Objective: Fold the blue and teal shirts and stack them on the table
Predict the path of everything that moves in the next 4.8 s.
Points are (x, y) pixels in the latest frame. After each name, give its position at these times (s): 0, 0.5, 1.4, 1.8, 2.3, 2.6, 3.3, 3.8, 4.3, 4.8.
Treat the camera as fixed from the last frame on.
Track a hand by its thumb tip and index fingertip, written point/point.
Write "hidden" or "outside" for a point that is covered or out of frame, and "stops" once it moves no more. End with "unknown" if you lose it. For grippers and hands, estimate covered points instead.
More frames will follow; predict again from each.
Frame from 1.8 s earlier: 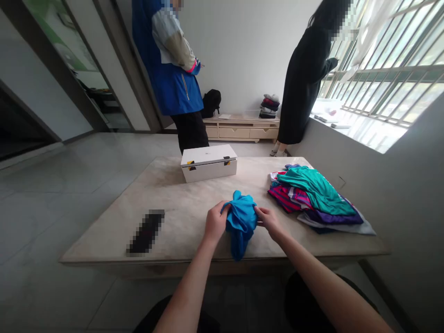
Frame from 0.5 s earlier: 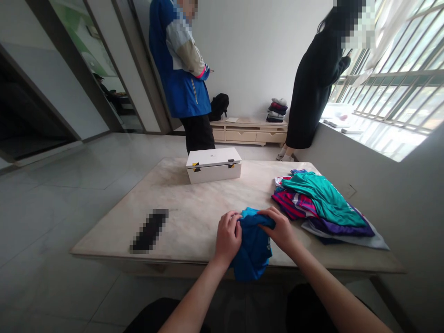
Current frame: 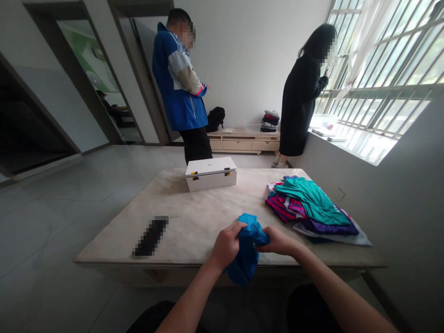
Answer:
blue T-shirt: (248, 246) (259, 295) (233, 302) (258, 263) (244, 233) (251, 252) (267, 262) (244, 201) (238, 99) (241, 241)
left hand: (236, 238)/(249, 230) (255, 294)/(257, 268) (200, 224)/(203, 213) (195, 197)/(191, 193) (232, 124)/(222, 144) (275, 155)/(258, 174) (247, 196)/(241, 179) (240, 104)/(228, 98) (229, 76)/(220, 62) (237, 294)/(240, 287)
right hand: (257, 252)/(260, 249) (290, 263)/(274, 260) (307, 231)/(291, 223) (311, 197)/(302, 197) (277, 137)/(279, 152) (252, 164)/(251, 175) (278, 183)/(266, 191) (267, 101)/(268, 98) (276, 71)/(269, 70) (280, 282)/(266, 273)

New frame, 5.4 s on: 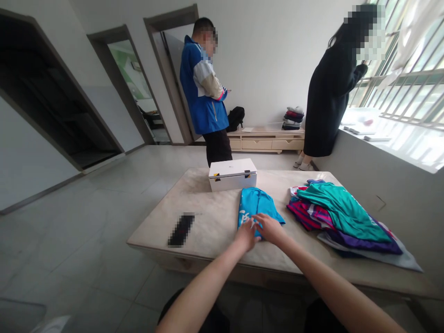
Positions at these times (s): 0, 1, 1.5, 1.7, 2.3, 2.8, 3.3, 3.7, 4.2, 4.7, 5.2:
blue T-shirt: (257, 207) (258, 225) stops
teal T-shirt: (339, 208) (339, 208) (338, 199) (343, 203) (401, 255) outside outside (285, 313) outside outside outside
left hand: (260, 234)/(258, 219) (269, 303)/(277, 287) outside/(289, 332) (272, 332)/(285, 330) (309, 286)/(298, 252) (237, 237)/(238, 247) (283, 244)/(274, 214) (250, 240)/(247, 241) (292, 272)/(279, 245) (298, 300)/(288, 238) (263, 286)/(258, 270)
right hand: (258, 220)/(253, 213) (341, 230)/(337, 221) (359, 210)/(355, 216) unknown

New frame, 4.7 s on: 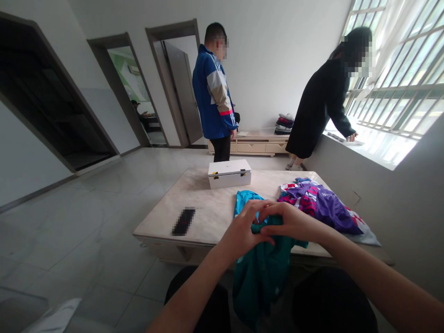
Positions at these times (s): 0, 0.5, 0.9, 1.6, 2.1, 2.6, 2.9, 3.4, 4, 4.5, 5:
teal T-shirt: (262, 264) (271, 250) (268, 244) (254, 242) (262, 260) (266, 257) (265, 255) (263, 243) (262, 239) (265, 244) (272, 257)
left hand: (276, 243)/(270, 205) (255, 247)/(251, 239) (236, 239)/(235, 239) (233, 215)/(230, 221) (256, 219)/(249, 224) (259, 222)/(256, 223) (257, 230)/(258, 225) (246, 216)/(239, 215) (241, 204)/(238, 198) (242, 212)/(246, 205) (261, 223)/(261, 211)
right hand: (262, 233)/(261, 228) (276, 208)/(273, 207) (284, 205)/(281, 203) (281, 201)/(282, 201) (260, 224)/(258, 220) (259, 227)/(257, 221) (262, 225)/(261, 223) (275, 212)/(273, 210) (284, 203)/(277, 198) (273, 207)/(269, 208) (271, 216)/(264, 211)

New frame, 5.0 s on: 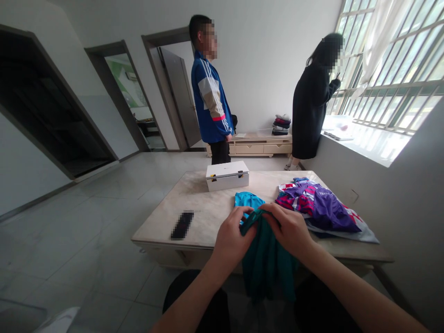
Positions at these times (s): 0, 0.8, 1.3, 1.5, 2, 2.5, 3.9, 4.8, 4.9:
teal T-shirt: (267, 257) (256, 254) (263, 257) (264, 259) (264, 257) (271, 261) (274, 256) (267, 249) (265, 247)
left hand: (256, 224)/(255, 212) (257, 239)/(257, 228) (263, 241)/(261, 225) (262, 244)/(261, 227) (265, 247)/(262, 225) (268, 249)/(267, 244) (268, 246)/(262, 226) (252, 222)/(252, 212) (251, 211)/(250, 205)
right hand: (266, 216)/(258, 212) (264, 216)/(262, 215) (262, 223)/(258, 219) (263, 223)/(259, 218) (266, 220)/(262, 214) (265, 224)/(261, 218) (265, 223)/(261, 219) (270, 210)/(264, 204) (273, 204)/(265, 196)

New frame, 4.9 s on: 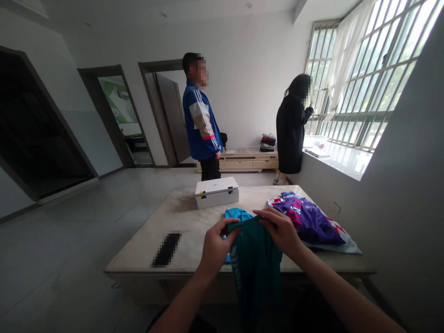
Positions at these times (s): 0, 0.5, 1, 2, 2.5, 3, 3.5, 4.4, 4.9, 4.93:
teal T-shirt: (255, 266) (258, 260) (255, 272) (240, 266) (241, 239) (241, 131) (248, 242) (252, 227) stops
left hand: (240, 229)/(239, 222) (257, 209)/(253, 205) (243, 219)/(245, 222) (211, 230)/(210, 224) (219, 179)/(211, 174) unknown
right hand: (261, 220)/(253, 213) (253, 211)/(243, 199) (257, 232)/(249, 222) (277, 246)/(276, 244) (271, 197)/(276, 203) (282, 140)/(282, 135) (283, 274)/(277, 274) (249, 252)/(246, 248) stops

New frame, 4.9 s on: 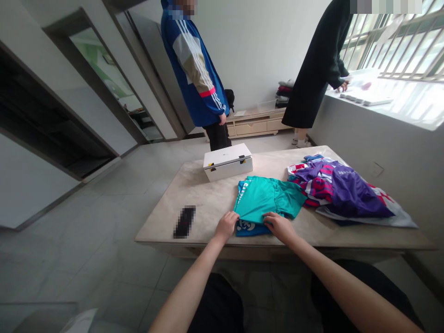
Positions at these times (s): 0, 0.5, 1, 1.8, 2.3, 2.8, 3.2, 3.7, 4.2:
teal T-shirt: (267, 200) (264, 209) (261, 211) stops
purple shirt with pink and white stripes: (341, 188) (341, 188) (338, 183) (336, 263) (288, 268) (288, 299) (293, 310) (298, 296) (288, 289)
left hand: (237, 221)/(241, 222) (249, 236)/(250, 234) (257, 219)/(253, 207) (284, 251)/(283, 231) (282, 275)/(291, 258) (272, 279)/(271, 273) (285, 280)/(287, 282) (270, 291)/(266, 293) (233, 255)/(233, 265)
right hand: (267, 223)/(264, 224) (276, 226)/(271, 221) (332, 193)/(336, 189) (368, 211)/(345, 202) (286, 305)/(277, 247) (305, 280)/(295, 279) (290, 291)/(276, 276) (324, 263)/(311, 255) (344, 236)/(342, 243)

